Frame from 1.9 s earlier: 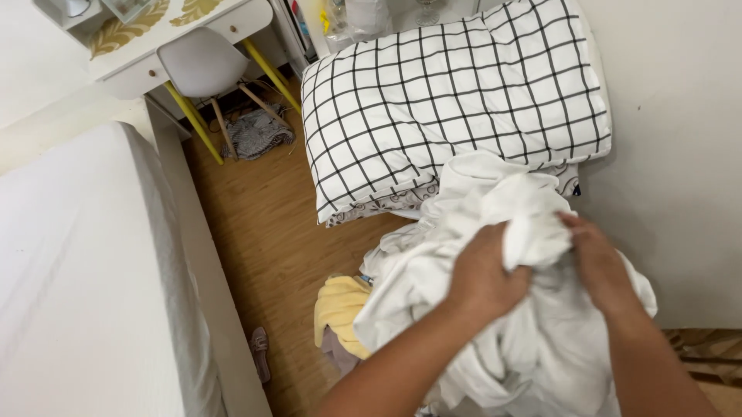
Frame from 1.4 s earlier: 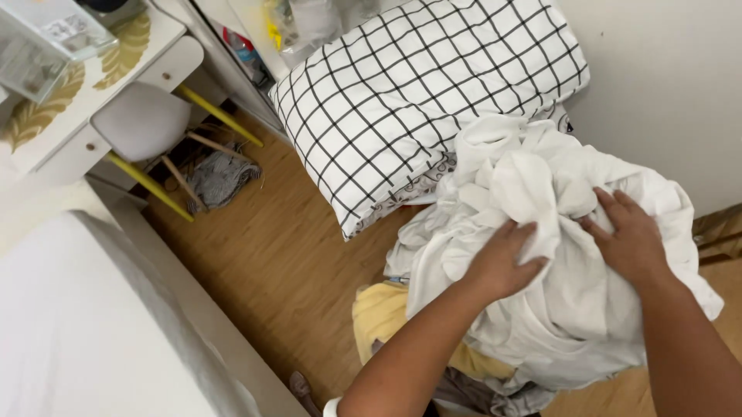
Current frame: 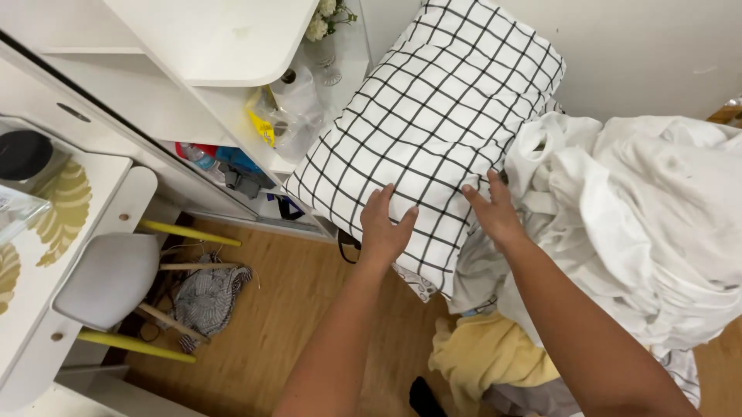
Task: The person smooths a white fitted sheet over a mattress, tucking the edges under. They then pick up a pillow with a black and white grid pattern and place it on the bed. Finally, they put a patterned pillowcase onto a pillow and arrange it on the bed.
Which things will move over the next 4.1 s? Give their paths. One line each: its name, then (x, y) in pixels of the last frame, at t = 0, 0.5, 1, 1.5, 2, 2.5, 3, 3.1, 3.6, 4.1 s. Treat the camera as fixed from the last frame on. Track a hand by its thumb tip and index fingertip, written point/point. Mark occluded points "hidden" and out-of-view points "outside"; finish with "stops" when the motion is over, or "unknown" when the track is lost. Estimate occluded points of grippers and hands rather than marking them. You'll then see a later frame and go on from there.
black and white grid pillow: (429, 133) (410, 147) (395, 157) (406, 153) (415, 144) (462, 270) outside outside outside outside
left hand: (416, 212)/(389, 189) (401, 183)/(380, 158) (379, 128)/(345, 105) (395, 105)/(361, 78) (378, 86)/(376, 89) (425, 169)/(447, 147) outside outside outside outside
right hand: (466, 188)/(490, 174) (448, 161)/(479, 159) (432, 160)/(479, 168) (442, 137)/(495, 162) (467, 124)/(500, 136) outside outside outside outside outside

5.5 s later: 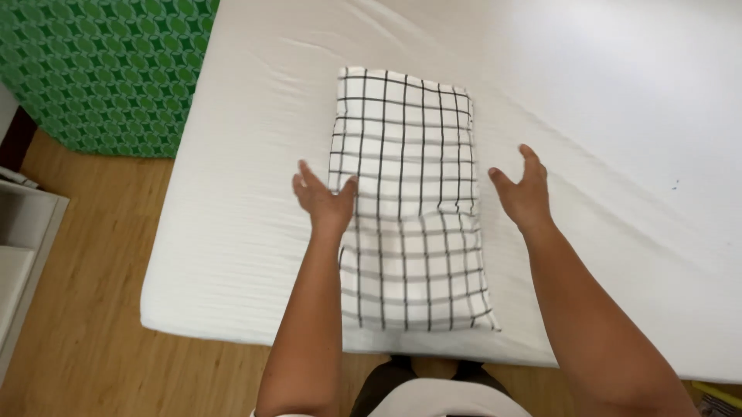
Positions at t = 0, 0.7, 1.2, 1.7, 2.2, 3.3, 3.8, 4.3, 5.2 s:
gray swirl-patterned pillowcase: hidden hidden hidden hidden outside hidden outside (541, 286) (453, 107)
left hand: (352, 178)/(296, 163) (374, 308)/(340, 280) outside outside outside unknown
right hand: (493, 168)/(526, 145) (360, 295)/(352, 268) outside outside outside unknown

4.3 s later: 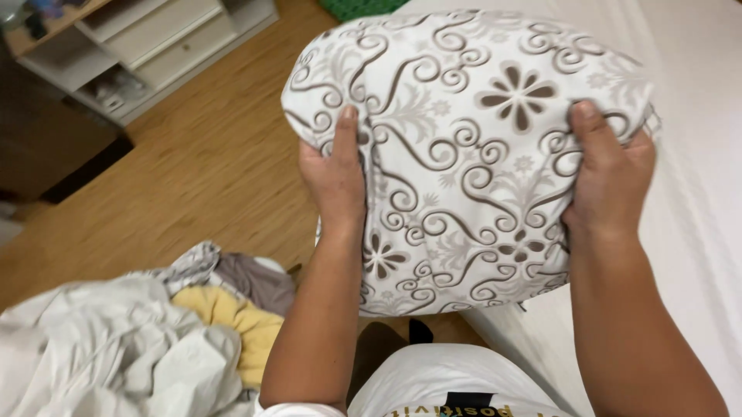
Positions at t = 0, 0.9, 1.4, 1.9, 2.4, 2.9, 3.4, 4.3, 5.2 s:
gray swirl-patterned pillowcase: (464, 162) (535, 126) (529, 133) (537, 130) (536, 124) (617, 70) (528, 89) (532, 121) (539, 101)
navy moon and star pillow: hidden hidden hidden hidden hidden hidden outside (430, 36) hidden
left hand: (346, 112)/(340, 101) (493, 146)/(488, 106) (490, 159)/(499, 134) (490, 165)/(488, 153) (499, 160)/(493, 152) (614, 8)/(603, 14) (547, 153)/(583, 137) (489, 92)/(483, 95) (494, 158)/(505, 131)
right hand: (580, 106)/(575, 98) (506, 176)/(559, 155) (477, 184)/(512, 173) (502, 186)/(516, 187) (510, 178)/(519, 182) (678, 12)/(691, 10) (703, 108)/(740, 85) (526, 145)/(528, 143) (544, 146)/(583, 140)

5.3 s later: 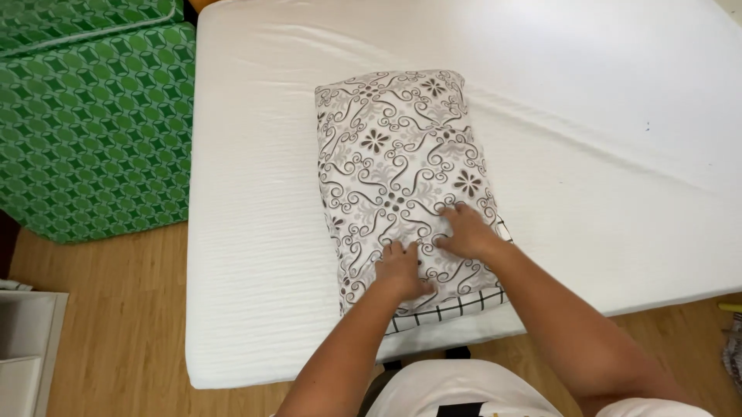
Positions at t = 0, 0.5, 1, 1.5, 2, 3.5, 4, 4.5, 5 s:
gray swirl-patterned pillowcase: (403, 189) (401, 195) (398, 199) (402, 197) (398, 196) (398, 175) (395, 170) (386, 157) (388, 160)
navy moon and star pillow: hidden hidden hidden (357, 328) (354, 324) (402, 289) (391, 284) (409, 271) (420, 277)
left hand: (435, 290)/(412, 246) (400, 280)/(410, 259) (412, 311)/(406, 266) (411, 310)/(411, 272) (417, 301)/(417, 298) (339, 272)/(334, 266) (342, 248)/(351, 251) (348, 239)/(333, 234) (384, 215)/(384, 222)
right hand: (438, 242)/(443, 207) (434, 295)/(429, 249) (444, 310)/(428, 266) (465, 313)/(442, 278) (466, 317)/(442, 282) (496, 237)/(485, 236) (408, 279)/(421, 256) (431, 222)/(429, 224) (418, 228)/(432, 207)

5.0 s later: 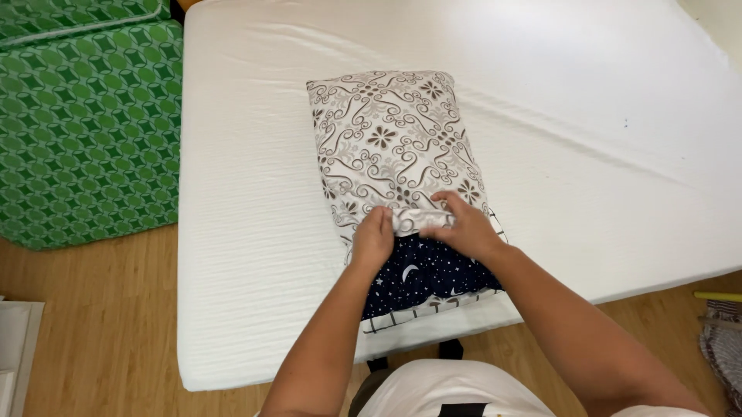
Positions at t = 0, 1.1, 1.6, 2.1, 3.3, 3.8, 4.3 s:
gray swirl-patterned pillowcase: (394, 156) (392, 156) (389, 152) (389, 124) (425, 158) (421, 137) (369, 98)
navy moon and star pillow: (427, 270) (421, 273) (414, 267) (438, 209) (464, 271) (461, 263) (451, 145)
left hand: (390, 211)/(390, 218) (385, 245)/(358, 226) (335, 234)/(342, 238) (355, 215)/(369, 219) (368, 181)/(387, 186) (406, 207)/(413, 201) (427, 199)/(424, 181)
right hand: (425, 222)/(437, 202) (464, 246)/(480, 229) (490, 210)/(475, 208) (552, 64)/(537, 72) (512, 170)/(521, 166) (425, 171)/(419, 172) outside

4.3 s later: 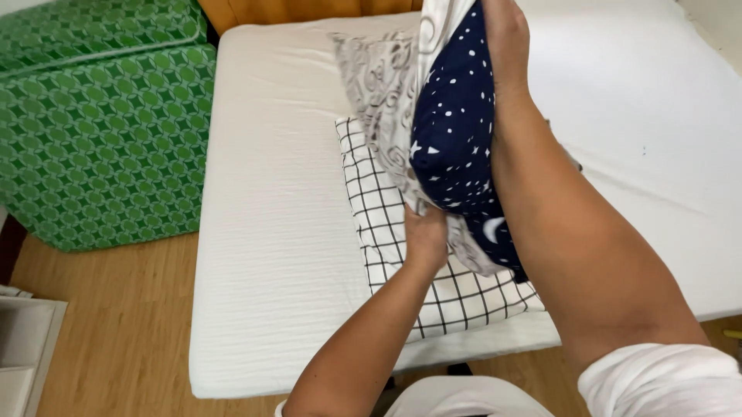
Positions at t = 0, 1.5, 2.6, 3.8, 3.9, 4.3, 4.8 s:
gray swirl-patterned pillowcase: (388, 104) (404, 165) (406, 155) (391, 158) (386, 159) (391, 163) (381, 154)
navy moon and star pillow: (461, 145) (437, 253) (439, 266) (431, 267) (431, 277) stops
left hand: (438, 199)/(435, 184) (425, 222)/(405, 199) (409, 236)/(385, 204) (367, 203)/(361, 205) (387, 208)/(367, 203) (417, 216)/(417, 208) (407, 196)/(399, 209)
right hand: outside/(471, 16) (442, 223)/(438, 218) (418, 204)/(417, 214) (464, 185)/(458, 186) (469, 175)/(460, 181) (465, 167)/(459, 183) (433, 192)/(429, 200)

